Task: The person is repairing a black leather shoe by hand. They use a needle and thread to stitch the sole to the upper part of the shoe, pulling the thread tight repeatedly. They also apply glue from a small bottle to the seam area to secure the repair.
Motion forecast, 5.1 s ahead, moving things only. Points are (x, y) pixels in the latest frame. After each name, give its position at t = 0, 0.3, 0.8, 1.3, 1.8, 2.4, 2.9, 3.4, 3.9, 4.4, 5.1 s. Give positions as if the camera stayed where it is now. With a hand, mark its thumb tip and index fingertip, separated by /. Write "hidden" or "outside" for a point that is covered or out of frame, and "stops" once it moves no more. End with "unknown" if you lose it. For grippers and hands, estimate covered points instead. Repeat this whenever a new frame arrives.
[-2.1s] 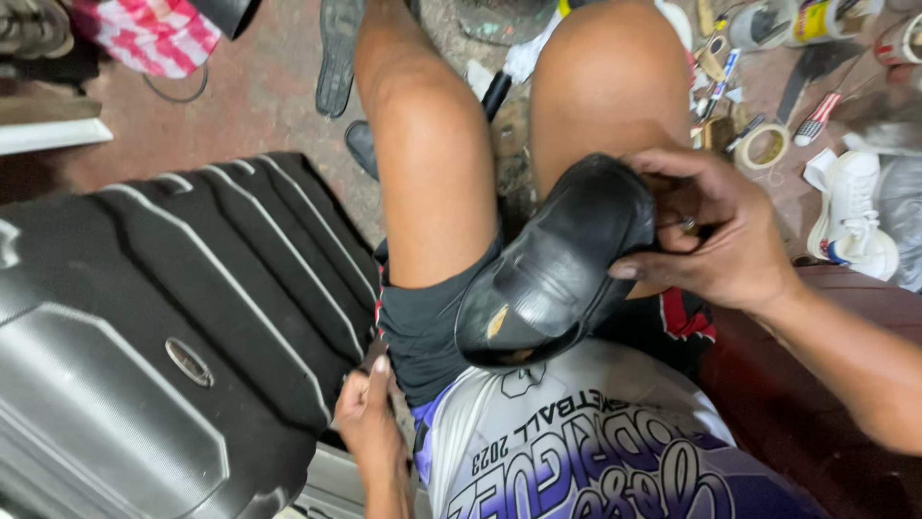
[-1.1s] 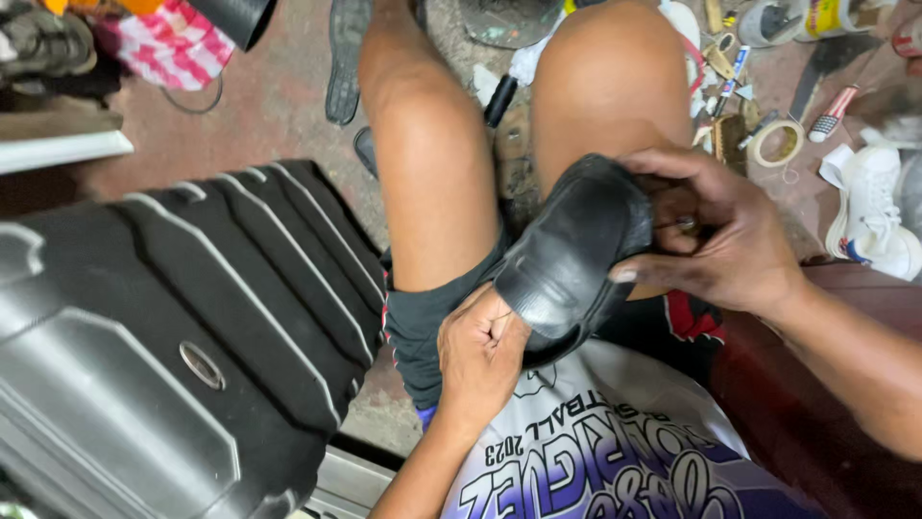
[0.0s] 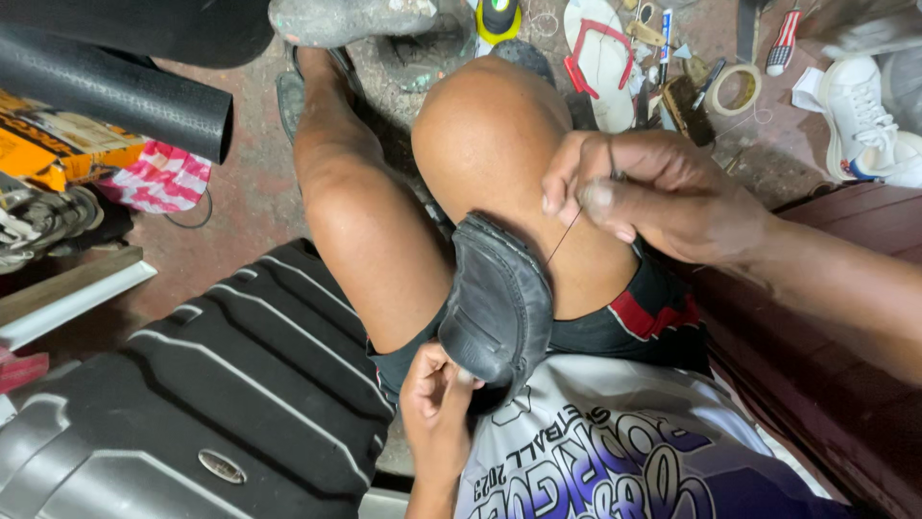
black leather shoe: (497, 303) (498, 312) (497, 316) (492, 319) (432, 352) (431, 360) (468, 335) (499, 317) (507, 296) (513, 292) (522, 286)
wooden-handled stitching awl: (612, 173) (563, 194) (565, 194) (566, 248) (506, 308) (447, 368) (499, 322) (544, 282) (555, 265) (551, 259) (561, 254)
black stitching thread: (563, 238) (549, 271) (571, 246) hidden hidden (532, 183) stops
left hand: (468, 367)/(468, 368) (494, 355)/(483, 374) (401, 355)/(404, 359) (506, 309)/(457, 214) (387, 384)/(398, 263) (396, 395)/(393, 280) (477, 338)/(437, 239) (470, 330)/(418, 266) (553, 452)/(510, 338) (589, 397)/(539, 283) (576, 359)/(560, 320)
right hand: (599, 198)/(619, 224) (552, 206)/(569, 232) (548, 194)/(569, 225) (578, 209)/(550, 252) (531, 313)/(505, 305) (519, 368)/(459, 356) (576, 346)/(516, 321) (607, 290)/(555, 276) (626, 268)/(568, 258) (622, 260)/(565, 252) (616, 243)/(598, 242)

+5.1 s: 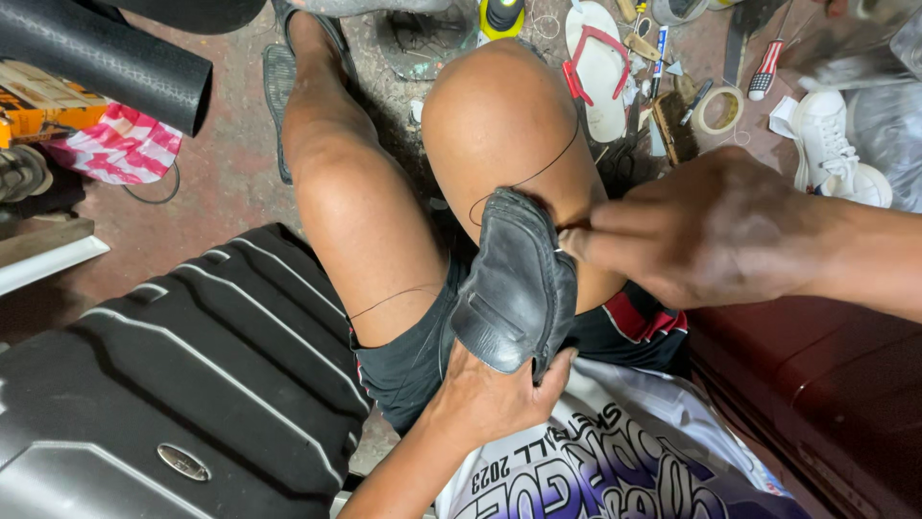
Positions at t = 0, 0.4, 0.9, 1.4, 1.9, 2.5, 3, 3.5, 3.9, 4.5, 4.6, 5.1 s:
black leather shoe: (516, 283) (524, 291) (547, 278) (541, 280) (539, 300) (548, 301) (544, 310) (543, 300) (531, 299) (573, 292) stops
wooden-handled stitching awl: (562, 249) (639, 247) (693, 215) (698, 214) (621, 257) hidden hidden hidden (621, 255) (684, 237) (671, 249) (677, 222)
black stitching thread: (542, 170) (542, 170) (523, 178) (524, 173) (536, 173) (547, 167) (548, 180) (544, 172) (546, 169) (530, 173) (526, 171) (566, 160)
left hand: (569, 357)/(555, 317) (556, 398)/(532, 338) (450, 341)/(429, 325) (444, 373)/(457, 378) (531, 342)/(542, 334) (523, 337)/(542, 302) (530, 350)/(547, 322) (520, 336)/(537, 312) (512, 333)/(514, 335) (461, 350)/(434, 327) (568, 352)/(548, 322) (576, 308)/(571, 280)
right hand: (618, 241)/(599, 239) (621, 265)/(593, 256) (669, 242)/(657, 236) (676, 242)/(638, 233) (658, 259)/(621, 259) (662, 286)/(642, 281) (663, 296)/(661, 290) (655, 292)/(640, 272) (633, 265)/(666, 233) (684, 287)/(708, 221) (680, 295)/(693, 222) (641, 312)/(598, 201)

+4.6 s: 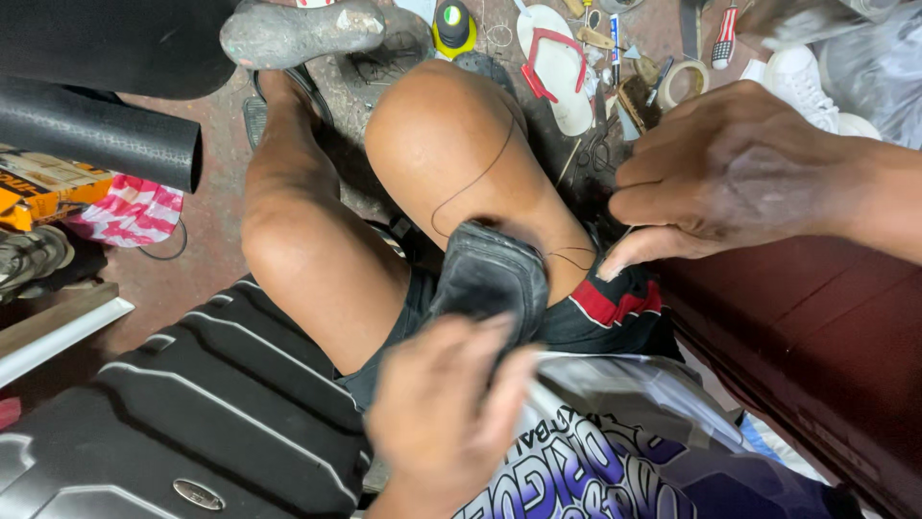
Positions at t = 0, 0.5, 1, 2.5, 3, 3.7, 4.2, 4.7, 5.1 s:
black leather shoe: (490, 285) (490, 285) (490, 285) (490, 285) (462, 310) (456, 299) (461, 304) (481, 298) (477, 304)
wooden-handled stitching awl: (625, 232) (605, 209) (650, 212) (641, 223) (580, 200) (570, 209) (577, 210) (581, 214) (589, 224)
black stitching thread: (478, 177) (490, 167) (565, 163) (556, 256) hidden hidden hidden hidden hidden
left hand: (524, 348)/(495, 321) (526, 304)/(512, 279) (538, 310)/(508, 228) (440, 336)/(388, 295) (414, 344)/(414, 339) (374, 427)/(385, 464) (377, 416)/(360, 415) (481, 340)/(471, 364) (433, 351)/(430, 389)
right hand: (639, 276)/(643, 203) (583, 301)/(532, 199) (606, 288)/(620, 279) (644, 236)/(578, 194) (571, 261)/(511, 172) (536, 270)/(500, 183) (556, 265)/(513, 176) (558, 271)/(518, 182) (579, 285)/(529, 193)

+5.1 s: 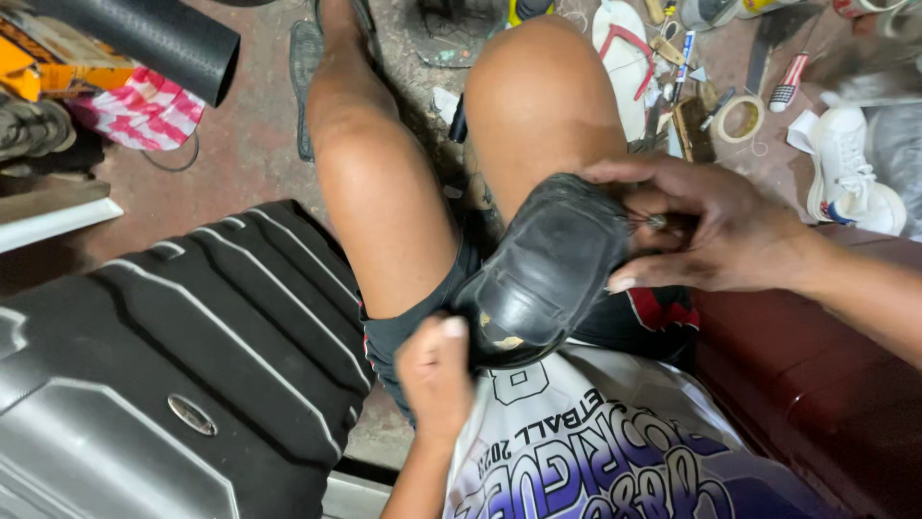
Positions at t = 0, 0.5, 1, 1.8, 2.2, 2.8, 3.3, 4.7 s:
black leather shoe: (545, 271) (536, 267) (541, 269) (526, 272) (532, 269) (521, 276) (529, 285) (563, 284)
wooden-handled stitching awl: (657, 222) (657, 213) (665, 227) (664, 231) (669, 204) (679, 147) (662, 140) (669, 200)
black stitching thread: hidden hidden hidden hidden hidden (613, 216) (608, 113) hidden
left hand: (455, 319)/(443, 357) (467, 351)/(432, 314) (430, 347)/(431, 371) (495, 311)/(501, 304) (497, 308)/(502, 288) (484, 313)/(484, 305) (489, 319)/(481, 314) (533, 334)/(543, 337)
right hand: (630, 282)/(602, 179) (630, 254)/(602, 172) (626, 279)/(585, 158) (636, 280)/(583, 192) (588, 294)/(573, 186) (662, 167)/(656, 194) (675, 137)/(661, 169) (681, 168)/(679, 208)

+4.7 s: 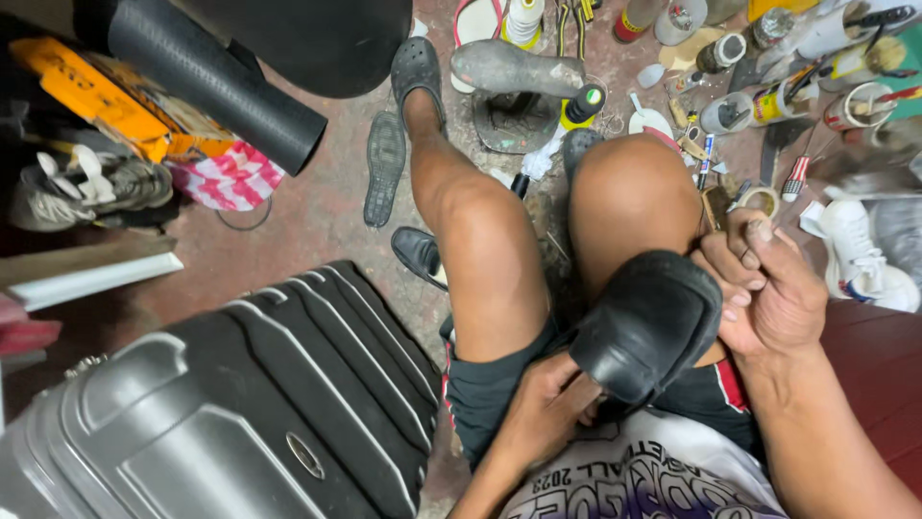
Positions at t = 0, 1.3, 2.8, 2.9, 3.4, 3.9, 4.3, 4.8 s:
black leather shoe: (645, 329) (581, 334) (607, 307) (614, 304) (640, 304) (648, 303) (642, 310) (619, 299)
wooden-handled stitching awl: (751, 259) (780, 320) (738, 306) (741, 298) (735, 288) (731, 276) (745, 305) (771, 303)
left hand: (602, 377)/(609, 381) (528, 345)/(573, 247) (626, 320)/(614, 226) (635, 316)/(623, 223) (658, 308)/(654, 231) (658, 292)/(655, 222) (645, 307)/(618, 223) (613, 377)/(606, 317)
right hand: (764, 232)/(758, 267) (697, 328)/(684, 284) (718, 353)/(672, 306) (724, 349)/(680, 305) (746, 346)/(701, 304) (717, 318)/(697, 287) (737, 323)/(714, 315) (760, 321)/(717, 292)

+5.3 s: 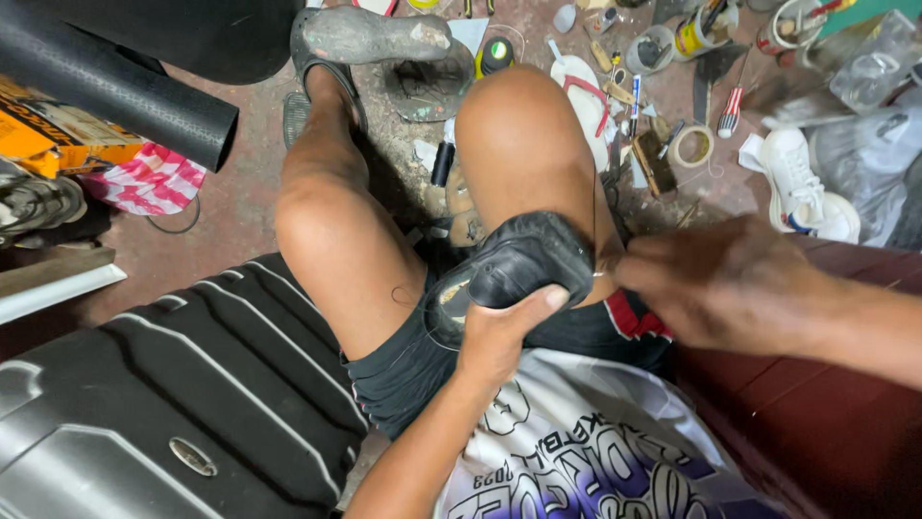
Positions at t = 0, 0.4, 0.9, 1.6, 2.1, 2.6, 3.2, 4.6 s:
black leather shoe: (516, 271) (524, 275) (530, 276) (525, 270) (537, 275) (551, 268) (564, 267) (547, 266)
wooden-handled stitching awl: (602, 272) (613, 270) (621, 261) (622, 251) stops
black stitching thread: (595, 202) (595, 202) hidden hidden hidden (306, 310) hidden hidden
left hand: (561, 296)/(557, 270) (583, 292)/(578, 278) (552, 321)/(546, 287) (380, 342)/(382, 333) (489, 353)/(496, 316) (304, 317)/(296, 309) (528, 308)/(513, 298) (521, 309)/(535, 268)
right hand: (653, 291)/(621, 276) (661, 325)/(635, 296) (652, 280)/(648, 273) (518, 314)/(501, 269) (558, 295)/(539, 238) (581, 279)/(567, 225) (579, 274)/(567, 220) (685, 274)/(655, 251)

